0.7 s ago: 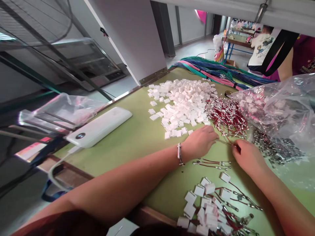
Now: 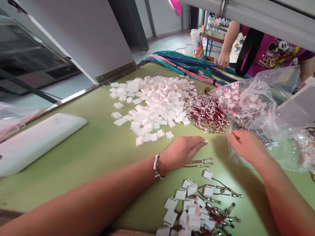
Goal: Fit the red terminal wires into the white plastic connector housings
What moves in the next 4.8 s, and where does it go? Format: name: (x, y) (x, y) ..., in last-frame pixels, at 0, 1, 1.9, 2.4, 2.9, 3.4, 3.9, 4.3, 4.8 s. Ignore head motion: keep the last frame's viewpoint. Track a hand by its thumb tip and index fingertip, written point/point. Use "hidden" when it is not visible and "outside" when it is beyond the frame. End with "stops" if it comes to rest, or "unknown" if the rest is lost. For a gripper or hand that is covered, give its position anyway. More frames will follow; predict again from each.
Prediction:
red terminal wire: (201, 143) (188, 135) (188, 150) stops
red terminal wire: hidden hidden (192, 130) (190, 134) (189, 138) (188, 140) (186, 148) (184, 146) (184, 146)
left hand: (144, 144)/(143, 148) (146, 144)/(143, 151) (137, 133)/(143, 134) (142, 141)/(145, 142) (146, 145)/(144, 151) (141, 148)/(141, 147) (143, 151)/(143, 155) (144, 145)/(145, 148) (147, 138)/(147, 145)
right hand: (170, 136)/(173, 146) (153, 146)/(151, 147) (157, 147)/(154, 151) (179, 135)/(179, 137) (153, 146)/(149, 148) (152, 150)/(151, 155) (161, 134)/(156, 127) (160, 136)/(157, 137) (149, 156)/(139, 155)

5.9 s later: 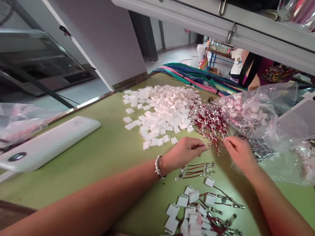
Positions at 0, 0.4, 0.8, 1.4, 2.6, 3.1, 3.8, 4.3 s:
red terminal wire: (203, 146) (198, 142) (193, 141) (193, 144) (194, 147) (201, 159) (201, 159) hidden
left hand: (149, 149)/(140, 157) (148, 149)/(143, 154) (150, 153)/(147, 156) (150, 155)/(148, 159) (150, 155)/(149, 159) (147, 157)/(148, 163) (146, 157)/(145, 160) (148, 150)/(146, 158)
right hand: (167, 143)/(162, 145) (179, 145)/(178, 146) (162, 151)/(159, 151) (155, 155)/(154, 159) (156, 157)/(155, 162) (153, 161)/(156, 170) (180, 145)/(179, 147) (158, 151)/(157, 154)

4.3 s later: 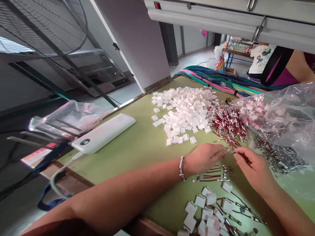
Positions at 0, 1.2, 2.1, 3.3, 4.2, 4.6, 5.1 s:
red terminal wire: (224, 151) (225, 167) hidden hidden hidden hidden hidden
red terminal wire: hidden hidden (228, 146) (227, 152) (222, 152) (222, 153) (228, 164)
left hand: (166, 153)/(164, 160) (167, 161)/(160, 166) (158, 144)/(163, 133) (162, 147)/(161, 154) (167, 154)/(166, 159) (168, 155)/(163, 163) (166, 158)/(167, 163)
right hand: (177, 155)/(175, 157) (179, 152)/(181, 157) (176, 153)/(175, 156) (202, 143)/(196, 141) (173, 157)/(171, 158) (174, 157)/(169, 158) (171, 161)/(170, 168)

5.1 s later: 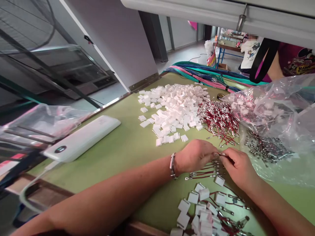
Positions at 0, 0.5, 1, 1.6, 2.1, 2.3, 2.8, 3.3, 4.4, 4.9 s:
red terminal wire: (217, 154) (207, 157) hidden hidden hidden hidden hidden hidden hidden hidden
red terminal wire: hidden (208, 134) (209, 141) (210, 149) (211, 154) hidden hidden hidden hidden hidden
red terminal wire: hidden hidden hidden hidden hidden hidden (205, 141) (211, 147) hidden hidden
left hand: (157, 154)/(160, 158) (152, 138)/(157, 138) (158, 147)/(157, 153) (157, 153)/(157, 157) (158, 154)/(157, 155) (155, 151)/(155, 156) (158, 146)/(161, 153) (158, 153)/(156, 159) (158, 151)/(169, 138) (155, 140)/(156, 144)
right hand: (163, 155)/(163, 162) (188, 144)/(187, 143) (179, 144)/(178, 145) (165, 156)/(161, 161) (190, 143)/(189, 145) (191, 145)/(192, 146) (176, 146)/(173, 146) (167, 154)/(161, 156) (169, 153)/(165, 152) (191, 144)/(193, 146)

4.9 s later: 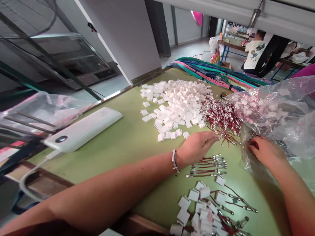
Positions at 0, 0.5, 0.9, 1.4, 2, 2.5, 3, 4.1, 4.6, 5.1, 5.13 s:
red terminal wire: (215, 138) (212, 140) (214, 144) (216, 154) hidden hidden hidden hidden hidden hidden hidden
red terminal wire: hidden hidden hidden hidden hidden (219, 135) (222, 137) (225, 138) (229, 145) (211, 135) (211, 135)
left hand: (157, 139)/(158, 143) (158, 143)/(160, 146) (161, 147)/(159, 153) (156, 159)/(156, 159) (156, 137)/(153, 133) (150, 136)/(151, 140) (152, 137)/(152, 141) (160, 141)/(156, 133) (160, 144)/(158, 148) (157, 140)/(157, 147) (158, 140)/(157, 148)
right hand: (192, 145)/(194, 147) (182, 144)/(182, 145) (169, 150)/(168, 151) (167, 157)/(169, 166) (167, 144)/(172, 144) (174, 144)/(175, 143) (179, 143)/(177, 144) (174, 142)/(169, 141) (177, 143)/(174, 135) (193, 145)/(195, 150) (192, 145)/(194, 149)

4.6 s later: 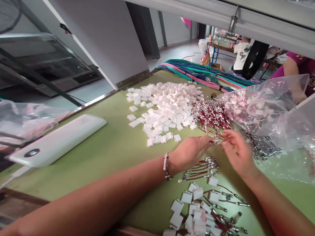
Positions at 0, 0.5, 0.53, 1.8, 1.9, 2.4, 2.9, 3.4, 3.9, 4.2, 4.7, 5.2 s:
red terminal wire: (215, 140) (198, 132) (198, 132) (206, 149) (206, 147) hidden hidden hidden hidden hidden hidden hidden
red terminal wire: hidden hidden hidden hidden hidden (202, 132) (198, 135) (200, 139) (201, 141) (205, 148) hidden hidden
left hand: (151, 144)/(151, 148) (149, 141)/(150, 148) (150, 141)/(150, 148) (150, 153)/(153, 160) (151, 150)/(153, 156) (149, 139)/(147, 142) (149, 142)/(148, 149) (154, 146)/(152, 152) (154, 148)/(152, 154) (154, 153)/(154, 159) (145, 138)/(146, 146) (151, 144)/(150, 150)
right hand: (168, 142)/(165, 134) (185, 143)/(187, 147) (183, 143)/(185, 146) (159, 153)/(158, 160) (160, 151)/(159, 158) (179, 136)/(181, 139) (185, 138)/(184, 140) (160, 149)/(158, 152) (160, 150)/(159, 153) (158, 154)/(159, 162) (172, 141)/(172, 149) (177, 140)/(178, 143)

